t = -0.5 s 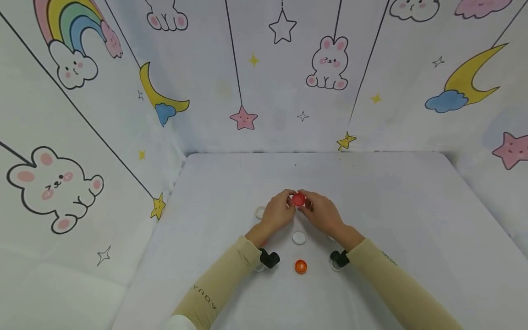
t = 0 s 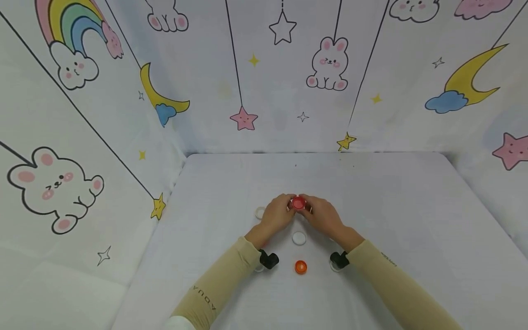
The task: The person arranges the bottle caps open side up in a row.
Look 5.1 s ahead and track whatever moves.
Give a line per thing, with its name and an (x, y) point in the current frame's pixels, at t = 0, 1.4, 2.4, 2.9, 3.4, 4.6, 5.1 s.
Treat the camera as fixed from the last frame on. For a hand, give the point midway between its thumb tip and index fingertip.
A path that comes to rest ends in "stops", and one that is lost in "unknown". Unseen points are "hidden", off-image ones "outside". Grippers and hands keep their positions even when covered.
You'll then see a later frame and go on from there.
left hand: (297, 203) (295, 214) (293, 213) (303, 209) (313, 208) (328, 208) (329, 210)
right hand: (300, 205) (299, 214) (301, 213) (310, 209) (323, 208) (338, 211) (336, 212)

